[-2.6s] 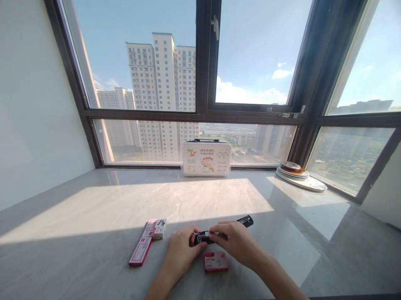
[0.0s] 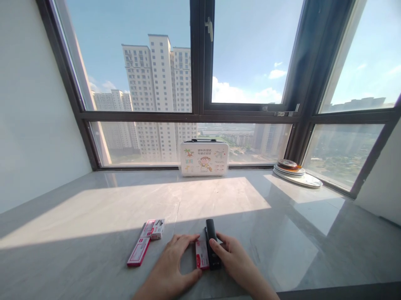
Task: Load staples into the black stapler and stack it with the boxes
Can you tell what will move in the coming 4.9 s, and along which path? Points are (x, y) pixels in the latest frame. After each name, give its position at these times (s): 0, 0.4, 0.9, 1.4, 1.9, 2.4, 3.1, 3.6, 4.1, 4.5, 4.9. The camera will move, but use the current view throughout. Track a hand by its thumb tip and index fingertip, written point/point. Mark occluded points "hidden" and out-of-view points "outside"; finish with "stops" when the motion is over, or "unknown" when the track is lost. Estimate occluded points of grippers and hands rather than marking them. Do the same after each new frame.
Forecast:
black stapler: (212, 243) (212, 243) (212, 243) (211, 245) (211, 244) (211, 244) (212, 244) (214, 242) (276, 223) stops
red staple box: (202, 254) (200, 265) (200, 265) (200, 265) (200, 265) (200, 265) (200, 265) (206, 275) (271, 242) (277, 242) (277, 242)
pink and white staple box: (138, 252) (138, 252) (161, 260) (201, 255) (201, 264) (201, 264) (201, 264) (206, 269) (270, 238) (276, 238) (276, 238)
pink and white staple box: (148, 228) (148, 228) (148, 228) (148, 228) (143, 244) (200, 252) (202, 251) (206, 252) (270, 229) (274, 229) (274, 229)
small white printed box: (158, 229) (158, 229) (158, 229) (158, 229) (158, 229) (158, 229) (169, 228) (202, 232) (259, 216) stops
left hand: (197, 273)/(201, 238) (188, 256)/(191, 237) (159, 274)/(162, 261) (202, 273)/(203, 235) (141, 253)/(142, 241) (200, 270)/(198, 237) (171, 222)/(161, 239) (202, 228)/(198, 248) (263, 223)/(258, 220) (242, 219)/(237, 222) (198, 249)/(199, 230)
right hand: (209, 239)/(204, 240) (214, 235)/(212, 233) (212, 241)/(213, 237) (211, 243)/(209, 239) (212, 243)/(213, 236) (210, 244)/(209, 240) (208, 273)/(216, 238) (210, 276)/(210, 254) (277, 244)/(269, 236) (304, 243)/(298, 235) (230, 245)/(234, 254)

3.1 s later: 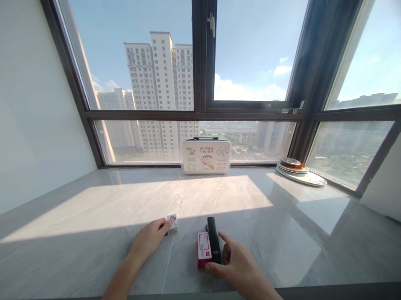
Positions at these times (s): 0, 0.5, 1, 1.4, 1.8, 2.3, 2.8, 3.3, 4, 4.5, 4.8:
black stapler: (214, 239) (216, 237) (277, 220) stops
red staple box: (204, 265) (207, 268) (272, 238) (278, 239) stops
pink and white staple box: (204, 260) (207, 262) (271, 234) (277, 235) stops
pink and white staple box: (204, 246) (207, 247) (271, 226) (275, 225) stops
small white printed box: (172, 223) (203, 227) (260, 213) stops
left hand: (174, 218)/(164, 234) (203, 224)/(200, 243) (264, 220)/(259, 217) (243, 216)/(238, 218) (199, 244)/(201, 225) (198, 244)/(199, 226) (200, 239)/(200, 222) (201, 239)/(200, 222) (202, 236)/(200, 218) (202, 235)/(200, 218) unknown
right hand: (209, 266)/(217, 234) (211, 269)/(211, 249) (278, 240)/(270, 232) (305, 240)/(299, 232) (231, 240)/(234, 249) (247, 250)/(251, 261) (226, 226)/(228, 233) (247, 256)/(236, 251) (225, 225)/(223, 218) unknown

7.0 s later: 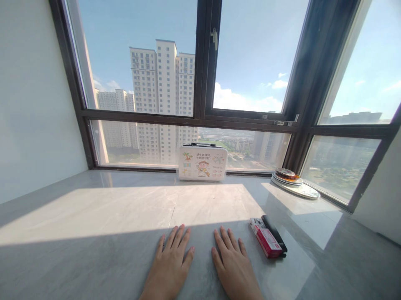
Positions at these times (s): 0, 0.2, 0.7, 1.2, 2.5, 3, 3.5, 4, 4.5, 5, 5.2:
black stapler: (274, 234) (274, 234) (274, 234) (274, 234) (274, 234) (274, 234) (274, 234) (247, 234) (218, 234) (216, 241) (220, 246)
red staple box: (273, 256) (273, 256) (273, 256) (273, 256) (273, 256) (273, 256) (273, 256) (273, 256) (209, 253) (188, 250) (185, 246)
pink and white staple box: (271, 252) (271, 252) (271, 252) (271, 252) (271, 252) (271, 252) (271, 252) (271, 252) (209, 249) (188, 245) (178, 238)
pink and white staple box: (270, 240) (270, 240) (270, 240) (270, 240) (270, 240) (270, 240) (270, 240) (270, 240) (209, 237) (189, 234) (177, 230)
small white printed box: (256, 225) (256, 225) (256, 225) (256, 225) (256, 225) (256, 225) (256, 225) (256, 225) (208, 221) (190, 220) (190, 222)

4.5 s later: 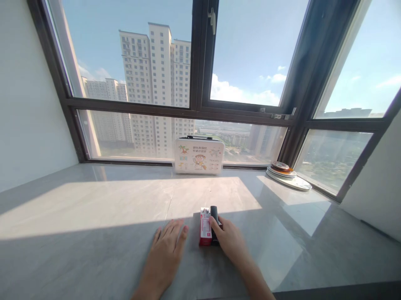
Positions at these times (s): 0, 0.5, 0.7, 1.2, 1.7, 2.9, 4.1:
black stapler: (215, 225) (212, 232) (216, 237) (215, 237) (217, 242) (202, 243) (202, 243)
red staple box: (206, 243) (185, 241) (182, 237) (182, 237) (189, 230) (191, 257) (196, 255)
pink and white staple box: (206, 239) (185, 237) (175, 229) (158, 224) stops
pink and white staple box: (206, 227) (186, 226) (173, 222) (144, 239) (141, 247) stops
small white printed box: (205, 212) (187, 212) (199, 211) stops
left hand: (185, 234)/(187, 221) (189, 231)/(184, 216) (175, 225)/(171, 220) (149, 239)/(144, 236) (194, 225)/(188, 217) (191, 264)/(193, 243) (187, 269)/(189, 253)
right hand: (212, 217)/(212, 226) (211, 223)/(209, 232) (214, 227)/(212, 235) (214, 228)/(212, 234) (214, 231)/(215, 227) (233, 219)/(227, 221) (210, 247)/(213, 264)

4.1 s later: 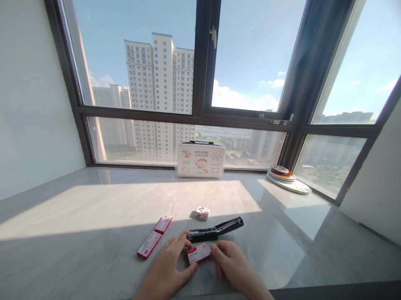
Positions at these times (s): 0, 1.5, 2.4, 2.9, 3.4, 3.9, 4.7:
black stapler: (212, 233) (212, 233) (212, 233) (200, 233) (200, 228) (199, 229) (228, 223)
red staple box: (199, 253) (193, 255) (203, 253) (204, 253) (205, 252) (158, 249) hidden
pink and white staple box: (164, 223) (164, 223) (164, 223) (164, 223) (164, 223) (164, 223) (182, 220)
left hand: (192, 266)/(193, 251) (188, 266)/(192, 241) (194, 250)/(196, 253) (197, 248)/(198, 242) (203, 261)/(202, 256) (163, 247)/(156, 246) (194, 240)/(191, 220)
right hand: (212, 245)/(215, 261) (189, 239)/(189, 242) (219, 245)/(231, 262) (204, 224)/(210, 223) (199, 233)/(205, 228) (198, 231)/(206, 226) (222, 215)/(227, 217)

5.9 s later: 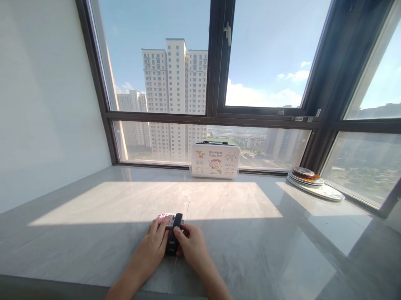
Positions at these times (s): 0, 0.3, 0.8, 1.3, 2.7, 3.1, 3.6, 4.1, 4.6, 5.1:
left hand: (166, 231)/(172, 216) (167, 230)/(172, 216) (184, 235)/(190, 221) unknown
right hand: (175, 227)/(173, 234) (174, 226)/(173, 232) (214, 226)/(211, 228) (228, 244)/(229, 227) stops

